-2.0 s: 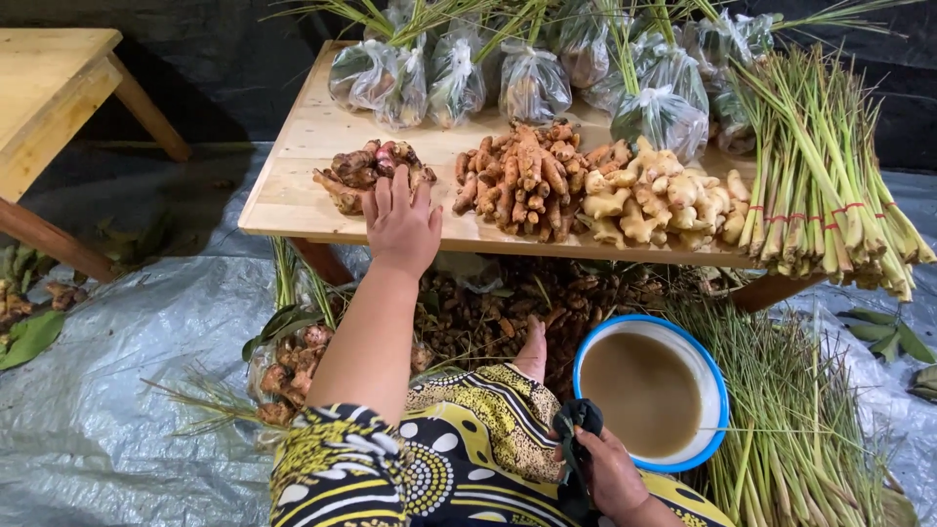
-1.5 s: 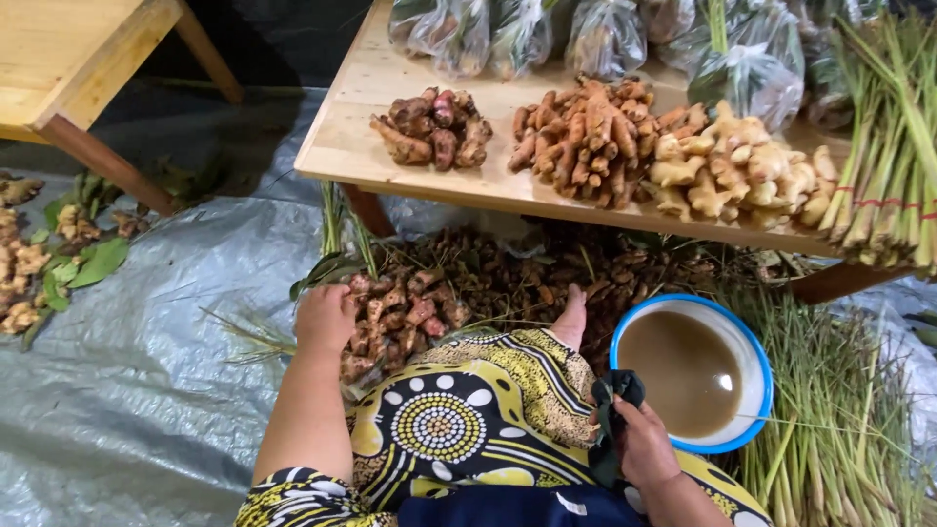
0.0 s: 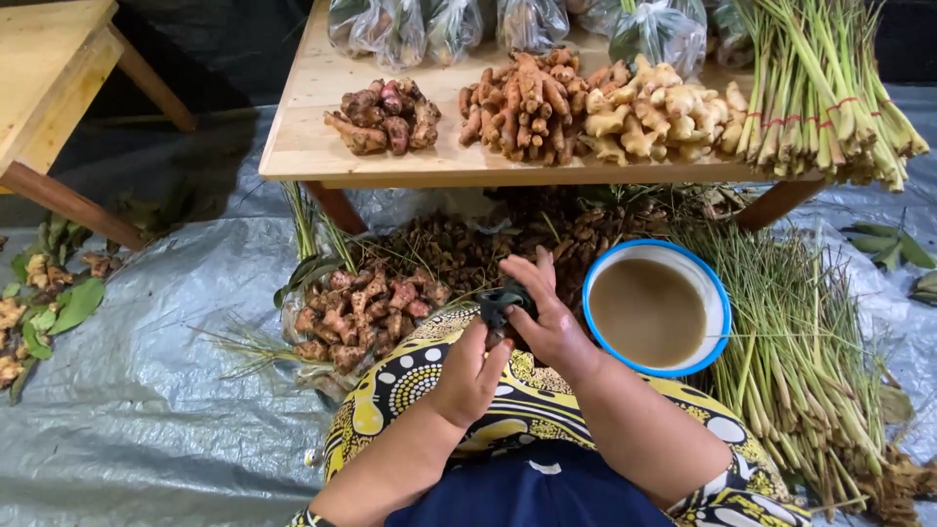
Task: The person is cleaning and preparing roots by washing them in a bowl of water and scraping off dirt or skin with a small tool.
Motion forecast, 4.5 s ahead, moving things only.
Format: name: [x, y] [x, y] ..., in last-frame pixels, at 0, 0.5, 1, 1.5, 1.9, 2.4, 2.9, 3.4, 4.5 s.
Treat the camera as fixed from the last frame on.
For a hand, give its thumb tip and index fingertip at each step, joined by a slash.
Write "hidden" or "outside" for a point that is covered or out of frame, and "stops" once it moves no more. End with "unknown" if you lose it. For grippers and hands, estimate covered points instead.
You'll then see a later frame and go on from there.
dark green scrubbing cloth: [502, 307] [561, 275] [523, 310] [536, 325] [557, 329] [552, 310] [535, 316] hidden [529, 350]
knobby brown galangal root: [495, 335] [533, 336] [527, 341] [514, 348] [530, 340] [515, 336] [507, 316] [514, 321] [504, 316]
left hand: [506, 344]/[511, 332] [501, 347]/[518, 335] [535, 374]/[525, 345] [528, 367]/[534, 335] [527, 377]/[537, 352] [511, 357]/[518, 324] [500, 332]/[508, 309] [525, 343]/[511, 309] [476, 309]/[497, 295]
right hand: [509, 308]/[500, 265] [585, 270]/[545, 247] [532, 287]/[524, 284] [535, 321]/[522, 304] [569, 303]/[535, 292] [532, 320]/[528, 297] [534, 315]/[530, 291] [526, 333]/[514, 322] [516, 338]/[513, 330]

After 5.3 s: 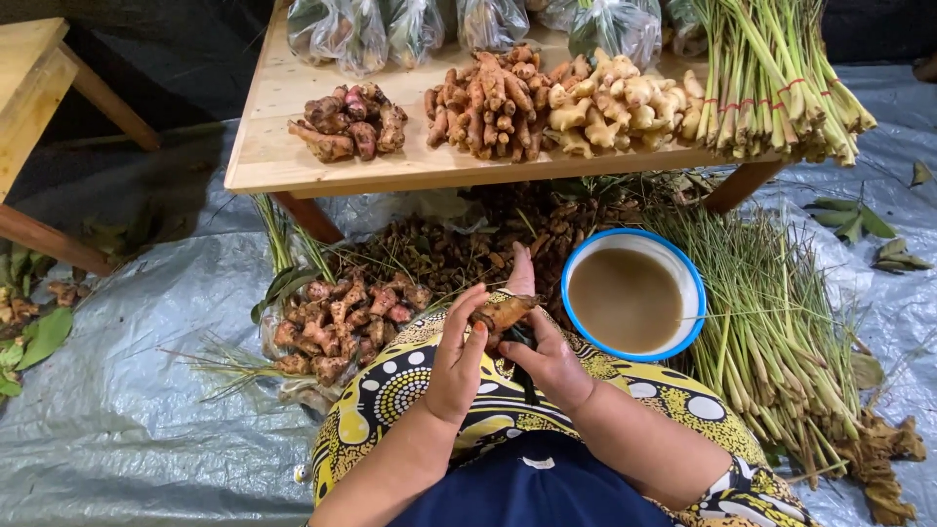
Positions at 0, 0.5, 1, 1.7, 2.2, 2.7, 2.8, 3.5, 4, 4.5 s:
dark green scrubbing cloth: [518, 343] [525, 340] [532, 334] [540, 323] [531, 320] [546, 316] [534, 320] [525, 321] [519, 328] [474, 364]
knobby brown galangal root: [501, 315] [487, 329] [494, 345] [517, 352] [523, 358] [470, 317] [466, 315] [461, 316] [403, 298] [387, 306]
left hand: [483, 322]/[491, 294] [498, 358]/[474, 282] [512, 365]/[506, 327] [501, 370]/[514, 353] [509, 365]/[511, 333] [482, 335]/[480, 322] [479, 335]/[479, 321] [469, 336]/[470, 327] [413, 325]/[421, 312] [398, 331]/[410, 310]
right hand: [499, 347]/[500, 317] [510, 335]/[509, 322] [519, 322]/[514, 311] [528, 325]/[519, 315] [528, 315]/[523, 313] [553, 296]/[552, 278] [538, 307]/[540, 277] [531, 316]/[543, 292] [547, 309]/[543, 289] [493, 356]/[489, 340]

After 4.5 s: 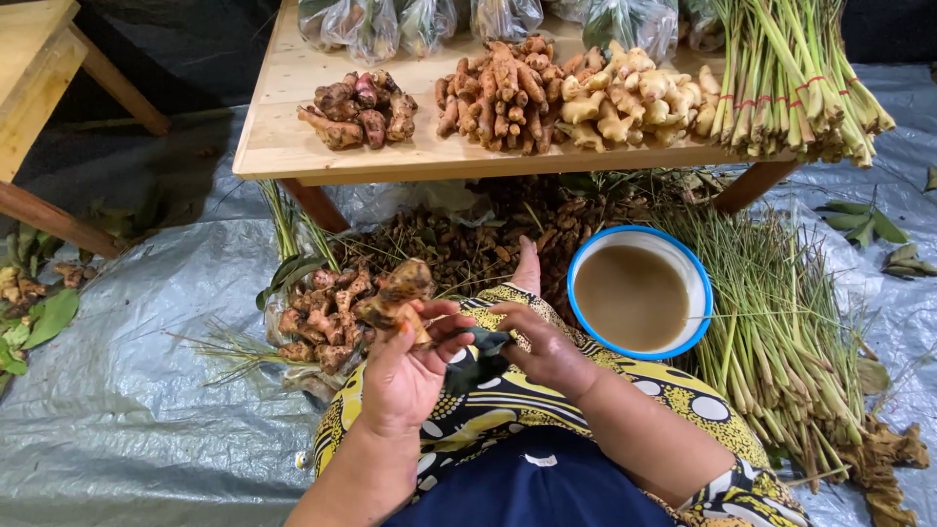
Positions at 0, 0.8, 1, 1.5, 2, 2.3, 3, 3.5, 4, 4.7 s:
dark green scrubbing cloth: [480, 359] [480, 320] [488, 313] [502, 305] [530, 355] [530, 341] [515, 317] [497, 322] [508, 333] [518, 324]
knobby brown galangal root: [395, 299] [330, 300] [309, 301] [329, 303] [352, 254] [426, 286] [442, 290] [436, 290] [443, 291] [438, 271]
left hand: [405, 324]/[418, 303] [347, 323]/[358, 302] [324, 326]/[336, 302] [352, 330]/[362, 312] [362, 262]/[372, 270] [420, 300]/[439, 299] [441, 319]/[454, 305] [437, 319]/[452, 297] [439, 320]/[463, 294] [434, 296]/[448, 286]
right hand: [499, 351]/[495, 335] [540, 329]/[542, 297] [552, 315]/[544, 295] [568, 287]/[556, 286] [551, 324]/[547, 331] [551, 327]/[531, 311] [557, 290]/[542, 294] [558, 303]/[554, 316] [576, 306]/[575, 321] [577, 284]/[571, 295]

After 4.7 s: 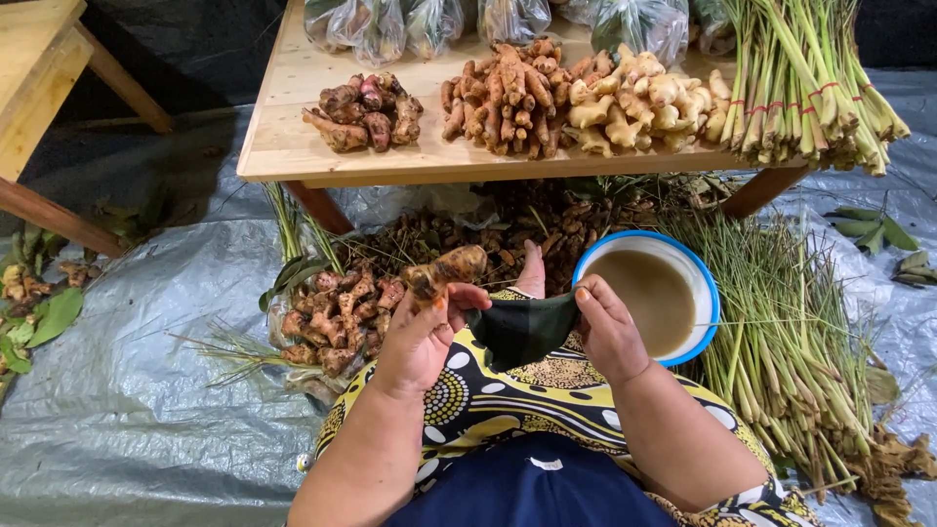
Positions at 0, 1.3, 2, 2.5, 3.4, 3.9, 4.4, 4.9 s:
dark green scrubbing cloth: [523, 328] [506, 312] [538, 322] [507, 333] [543, 349] [536, 353] [566, 342] [578, 342]
knobby brown galangal root: [444, 274] [452, 306] [487, 306] [480, 340] [516, 360] [517, 323] [417, 205] [362, 102]
left hand: [439, 300]/[453, 289] [437, 311]/[463, 305] [482, 327]/[483, 323] [500, 360]/[492, 341] [497, 382]/[499, 354] [508, 354]/[516, 320] [424, 237]/[412, 208] [380, 131]/[370, 121]
right hand: [583, 289]/[577, 299] [562, 297]/[558, 300] [549, 311]/[541, 285] [532, 355]/[517, 354] [543, 321]/[524, 330] [546, 319]/[520, 322] [586, 318]/[563, 306] [595, 324]/[572, 311]

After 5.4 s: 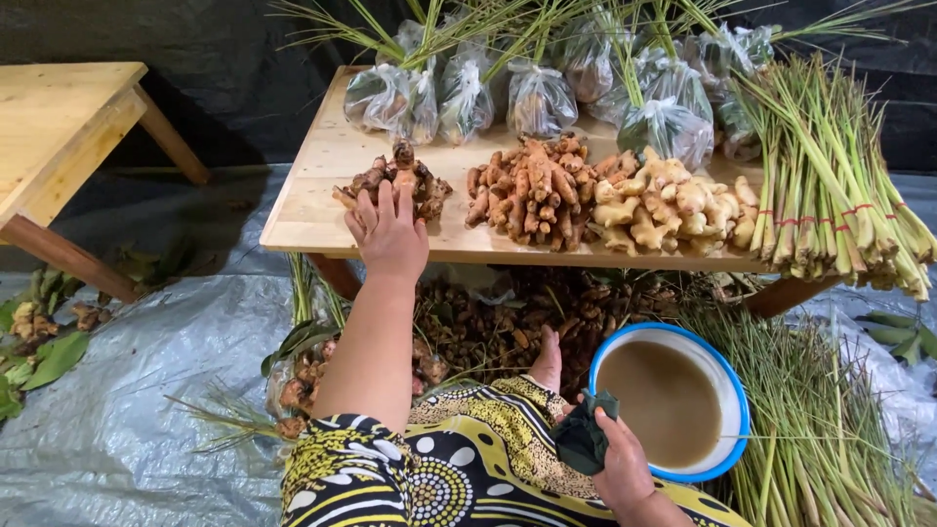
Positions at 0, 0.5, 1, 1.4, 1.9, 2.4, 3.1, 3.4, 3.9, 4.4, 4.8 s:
dark green scrubbing cloth: [584, 433] [581, 431] [581, 431] [580, 434] [580, 394] [525, 435] [559, 424] [507, 442] [568, 429] [583, 410] [543, 438]
pinkish-red galangal root: [400, 370] [400, 370] [398, 371] [396, 360] [443, 400] [485, 443] [474, 435] [500, 475] [510, 459] [521, 500] [524, 522]
left hand: [419, 225]/[404, 186] [346, 309]/[345, 308] [409, 371]/[395, 348] [393, 367]/[391, 349] [457, 399]/[435, 365] [498, 442]/[494, 430] [451, 413]/[460, 384] [497, 440]/[497, 409] [522, 466]/[525, 424] [517, 484]/[535, 457] [528, 510]/[532, 491]
right hand: [602, 413]/[583, 395] [601, 408]/[582, 392] [603, 412]/[577, 398] [602, 414]/[581, 398] [598, 389]/[592, 367] [532, 431]/[514, 406] [572, 426]/[562, 403] [513, 456]/[499, 410] [570, 449]/[556, 417] [598, 403]/[578, 383] [552, 437]/[530, 425]

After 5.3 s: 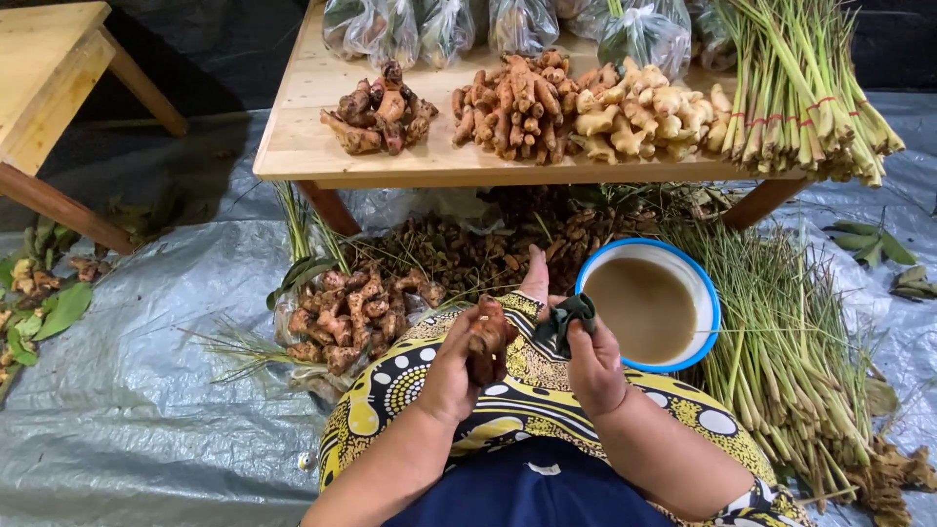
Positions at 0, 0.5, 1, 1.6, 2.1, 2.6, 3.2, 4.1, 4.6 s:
dark green scrubbing cloth: [564, 322] [540, 315] [531, 324] [501, 359] [524, 352] [526, 365] [533, 354] [551, 344] [546, 355]
pinkish-red galangal root: [488, 337] [512, 368] [521, 378] [490, 333] [496, 333] [488, 349] [500, 341] [506, 338] [521, 374]
left hand: [480, 327]/[488, 304] [507, 351]/[529, 359] [499, 352]/[537, 381] [466, 335]/[490, 333] [474, 345]/[494, 315] [493, 355]/[480, 313] [496, 352]/[496, 319] [501, 364]/[502, 314] [506, 384]/[528, 345]
right hand: [570, 320]/[548, 318] [547, 317]/[527, 304] [534, 331]/[518, 328] [502, 372]/[501, 352] [522, 355]/[514, 331] [523, 372]/[513, 342] [532, 370]/[521, 342] [545, 353]/[542, 327] [546, 360]/[533, 340]

